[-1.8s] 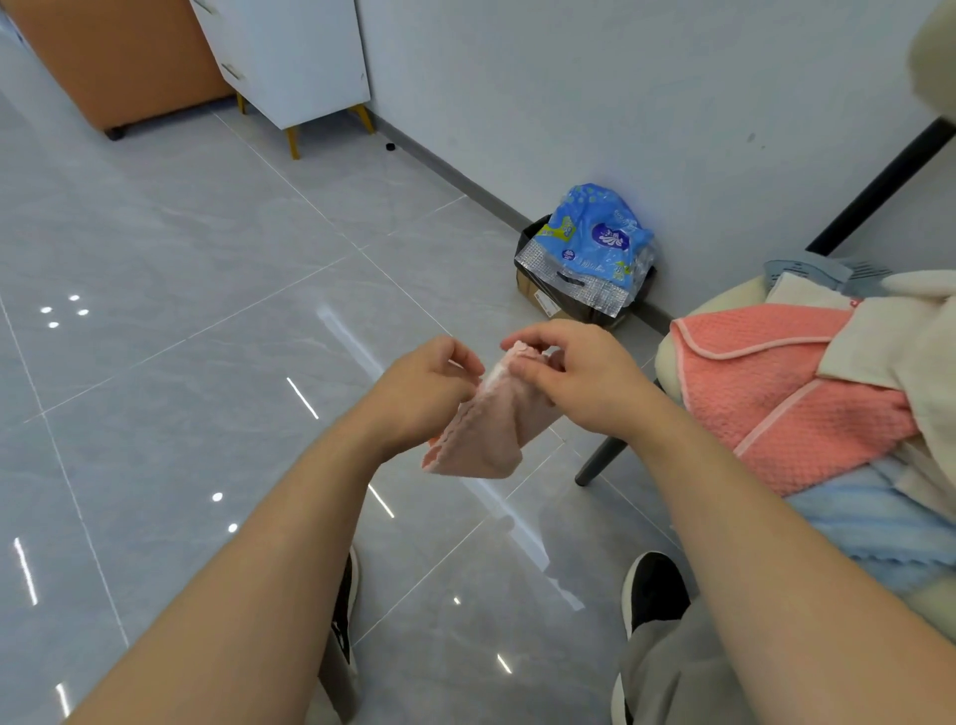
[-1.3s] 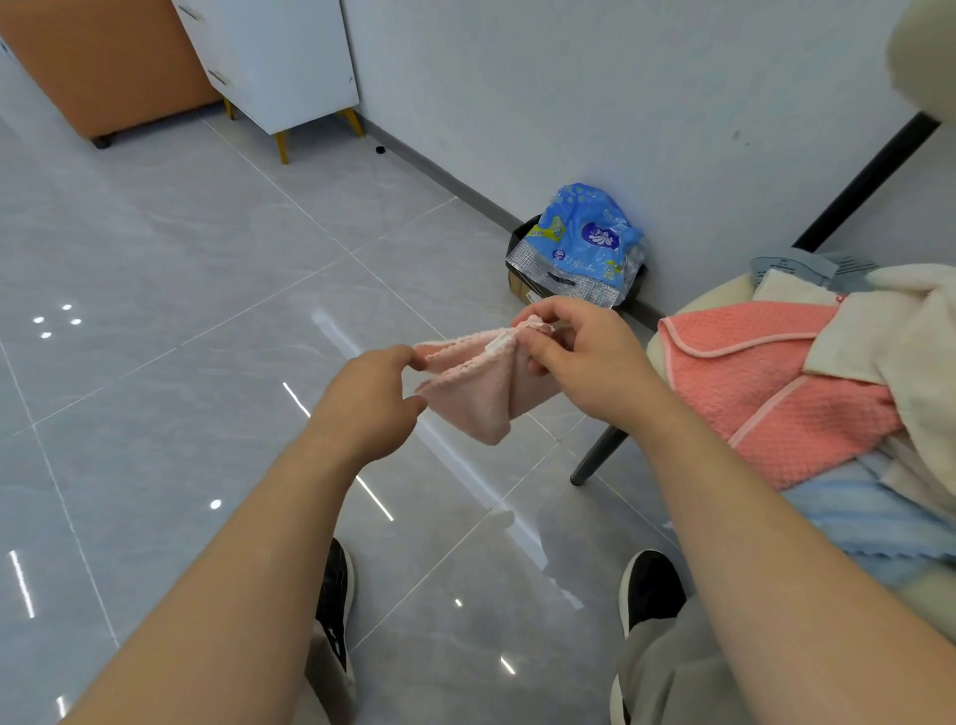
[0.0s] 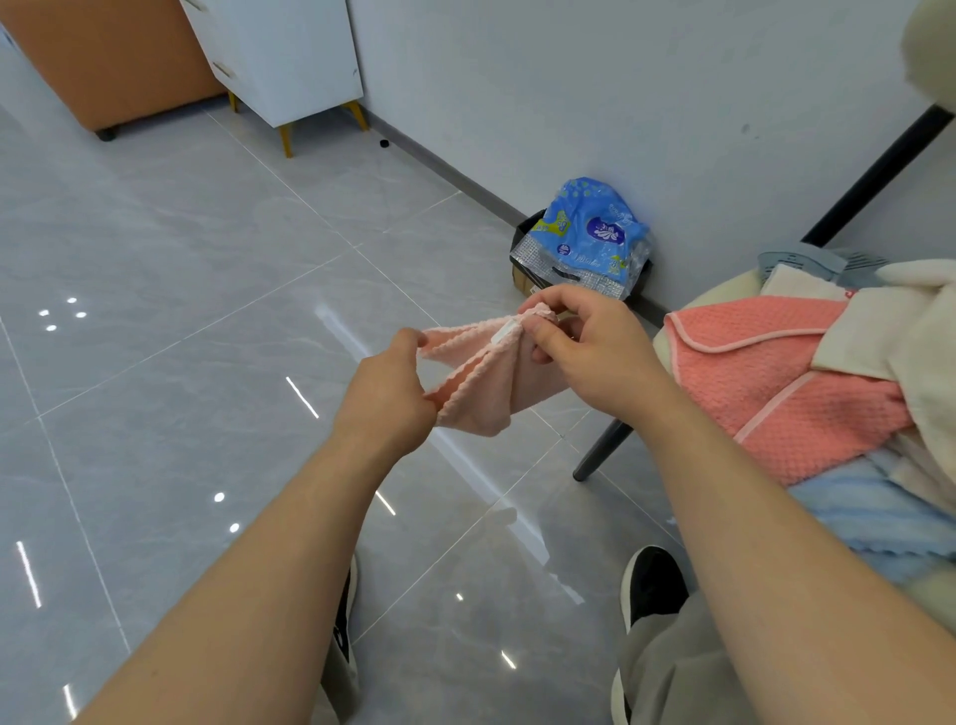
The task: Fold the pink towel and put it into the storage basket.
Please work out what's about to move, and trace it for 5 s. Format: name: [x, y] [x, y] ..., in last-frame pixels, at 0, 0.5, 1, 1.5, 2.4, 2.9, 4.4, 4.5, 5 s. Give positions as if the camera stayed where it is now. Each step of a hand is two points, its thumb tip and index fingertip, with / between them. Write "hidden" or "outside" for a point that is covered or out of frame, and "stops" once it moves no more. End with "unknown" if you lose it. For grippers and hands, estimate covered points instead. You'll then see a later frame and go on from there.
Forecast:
light pink towel: [490, 374] [491, 377] [482, 396] [479, 424] [484, 435] [485, 373] [485, 331] [484, 338] [489, 350]
left hand: [443, 383]/[423, 336] [418, 397]/[443, 392] [390, 387]/[392, 397] [399, 378]/[394, 390] [400, 424]/[409, 423] [402, 357]/[427, 364] [433, 349]/[425, 333] [436, 368]/[442, 338] [452, 350]/[441, 329]
right hand: [529, 318]/[520, 311] [528, 324]/[521, 319] [538, 341]/[536, 342] [547, 394]/[530, 384] [548, 400]/[533, 400] [541, 340]/[534, 347] [536, 307]/[540, 320] [536, 312]/[539, 316] [538, 346]/[545, 313]

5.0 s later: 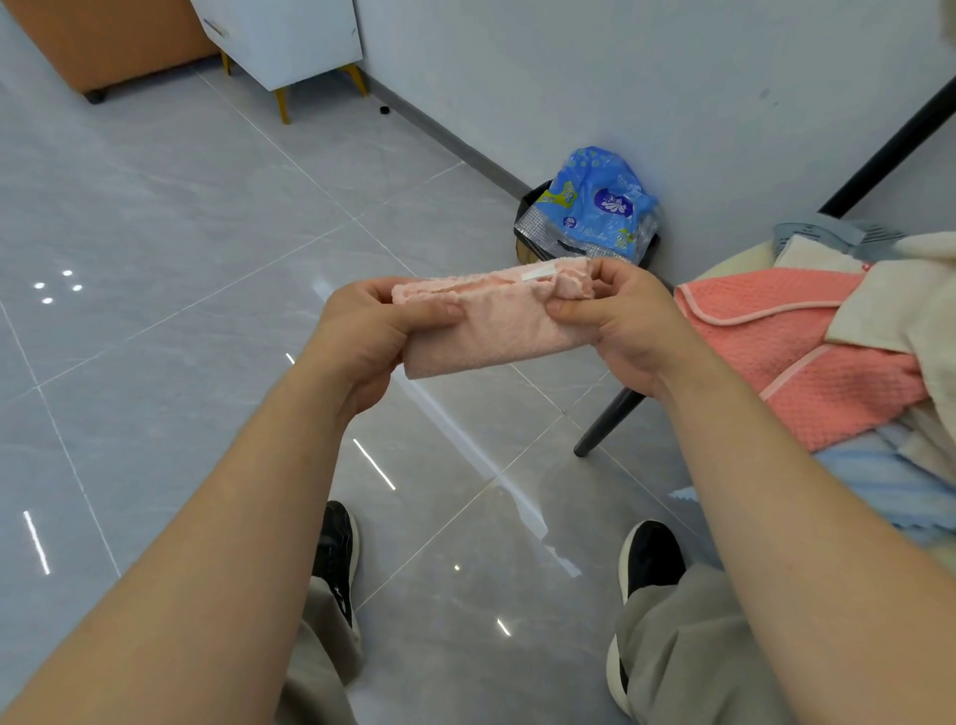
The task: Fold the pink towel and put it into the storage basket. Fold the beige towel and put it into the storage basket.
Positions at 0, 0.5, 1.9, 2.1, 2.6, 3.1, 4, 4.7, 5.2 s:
light pink towel: [496, 318] [499, 349] [421, 598] [358, 633] outside outside outside outside outside
left hand: [458, 317]/[447, 297] [455, 379]/[455, 291] [366, 599]/[361, 586] [286, 665]/[280, 641] outside outside outside outside outside
right hand: [546, 315]/[553, 282] [544, 357]/[545, 271] [465, 593]/[475, 581] [430, 631]/[446, 604] outside outside outside outside outside

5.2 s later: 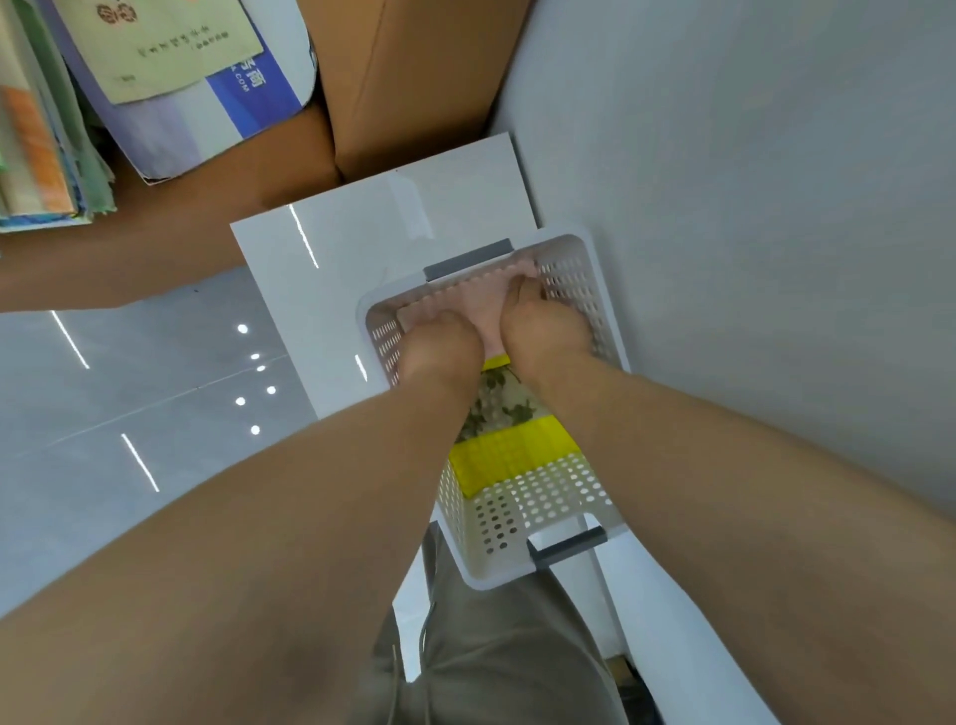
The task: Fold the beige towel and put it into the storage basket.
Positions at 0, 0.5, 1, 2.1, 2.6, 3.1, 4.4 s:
light pink towel: [478, 305] [485, 325] [485, 325] hidden hidden hidden hidden
left hand: [435, 352]/[441, 325] [437, 530]/[444, 536] outside outside outside outside outside
right hand: [538, 332]/[534, 279] [594, 557]/[575, 511] outside outside outside outside outside

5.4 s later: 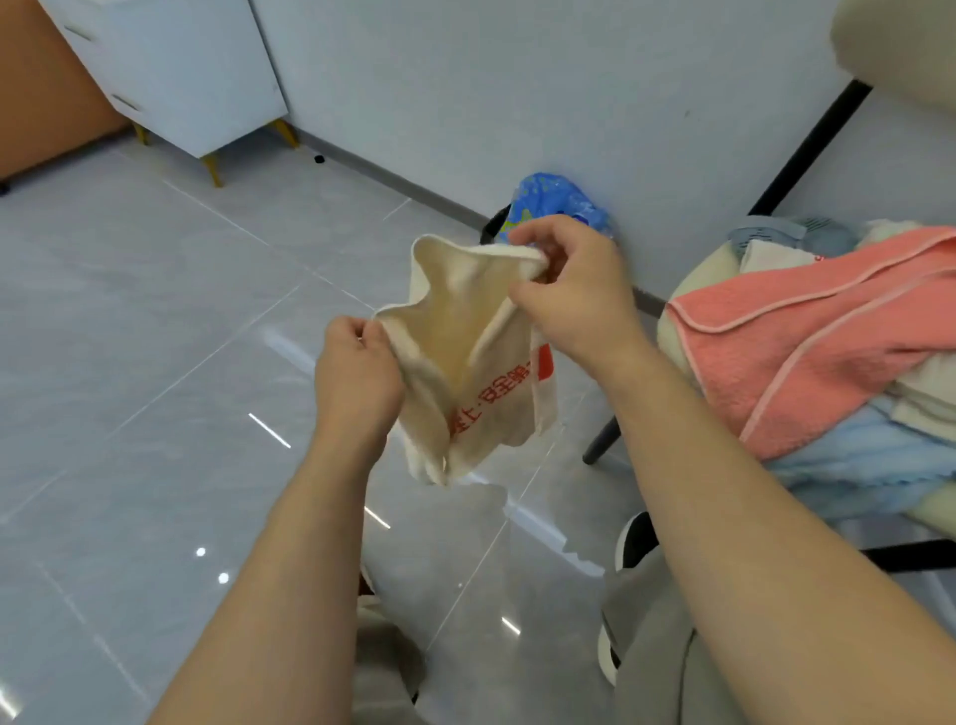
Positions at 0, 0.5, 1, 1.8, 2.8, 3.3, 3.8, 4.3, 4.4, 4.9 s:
beige towel with red print: [466, 359] [430, 396] [410, 383] [498, 440] [391, 384] [460, 420] [483, 433] [491, 426] [491, 431] [471, 432]
left hand: [368, 321]/[383, 332] [273, 414]/[303, 400] [167, 415]/[183, 394] [437, 380]/[446, 394] [404, 307]/[399, 311] [465, 345]/[456, 343] [450, 342]/[463, 336] [453, 353]/[453, 338] stops
right hand: [526, 283]/[509, 248] [581, 277]/[556, 238] [584, 276]/[574, 282] [527, 313]/[531, 327] [575, 395]/[539, 396] [465, 347]/[455, 341] [465, 351]/[474, 350] [466, 351]/[477, 348] [467, 356]/[480, 349] [466, 360]/[476, 352]

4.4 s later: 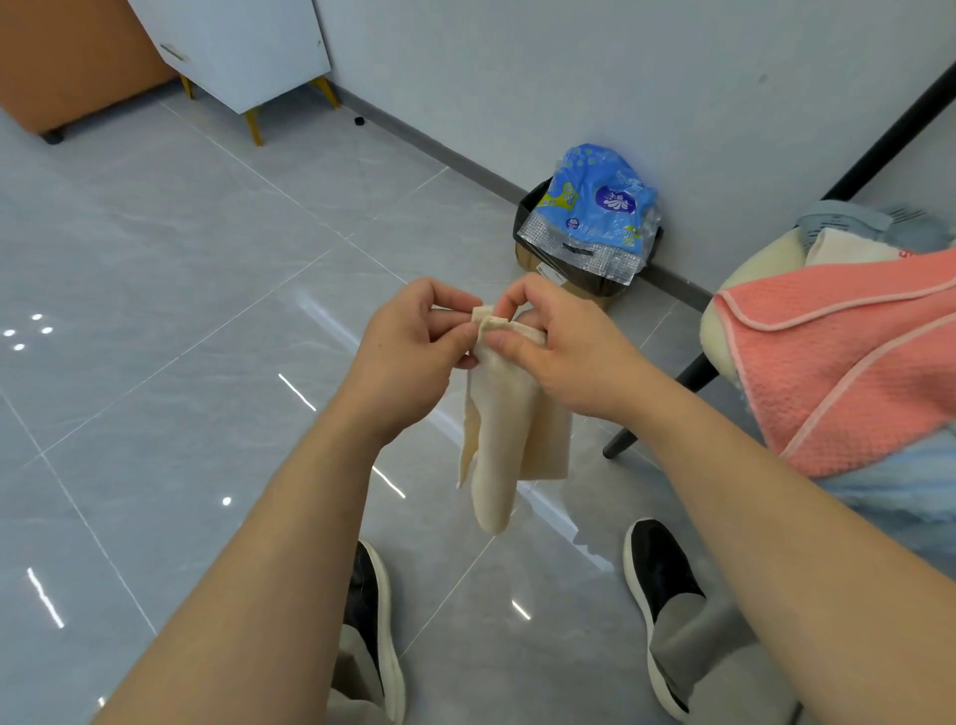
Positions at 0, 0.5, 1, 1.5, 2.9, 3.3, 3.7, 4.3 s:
beige towel with red print: [508, 416] [485, 416] [512, 391] [508, 398] [487, 359] [454, 372] [438, 382] [438, 388]
left hand: [471, 327]/[472, 313] [472, 328]/[467, 309] [497, 363]/[484, 330] [497, 353]/[482, 375] [376, 334]/[367, 353] [312, 320]/[316, 302] [271, 333]/[271, 344] [267, 343]/[277, 340]
right hand: [485, 334]/[501, 326] [484, 338]/[496, 329] [501, 309]/[518, 301] [510, 297]/[528, 289] [667, 263]/[676, 268] [605, 303]/[615, 298] [582, 342]/[592, 337] [583, 332]/[593, 329]

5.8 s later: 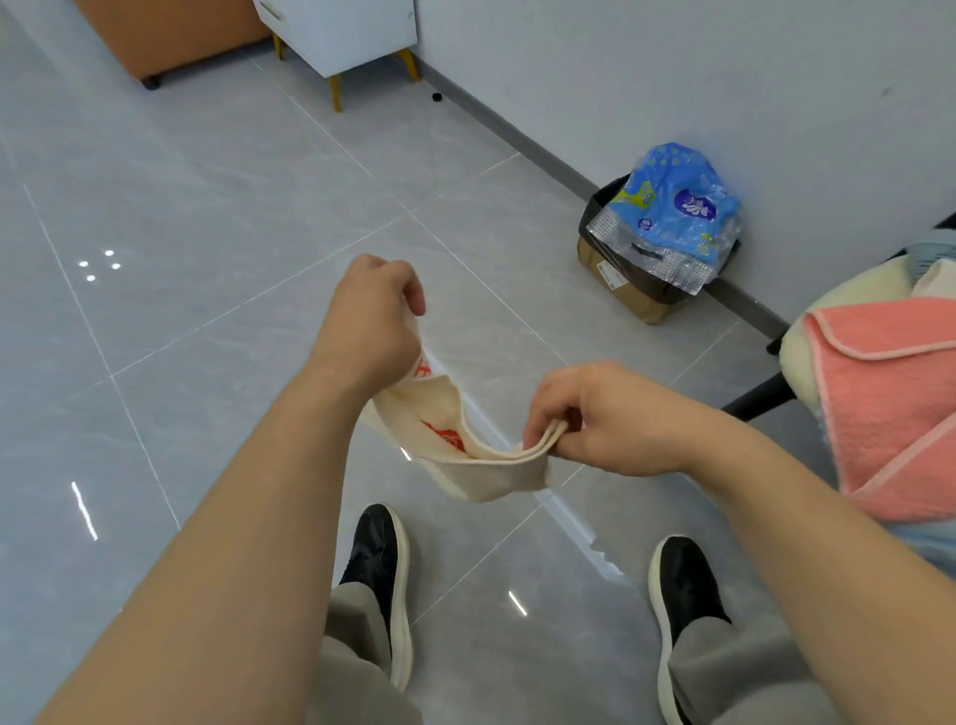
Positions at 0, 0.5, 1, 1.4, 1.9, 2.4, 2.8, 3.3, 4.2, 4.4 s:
beige towel with red print: [456, 437] [453, 410] [462, 421] [516, 428] [532, 397] [536, 400] [537, 402] [543, 416] [506, 417] [504, 417]
left hand: [384, 317]/[418, 310] [358, 310]/[378, 271] [434, 345]/[430, 249] [479, 356]/[509, 337] [532, 372]/[559, 354] [492, 367]/[560, 348] [497, 370]/[545, 357] [453, 363]/[493, 362] [420, 346]/[464, 344] [421, 350]/[468, 350]
right hand: [557, 441]/[525, 452] [547, 492]/[555, 500] [545, 485]/[535, 488] [560, 417]/[545, 418] [546, 359]/[570, 351] [557, 349]/[585, 339] [560, 354]/[591, 343] [566, 365]/[596, 357] [552, 393]/[554, 378] [550, 399]/[565, 398]

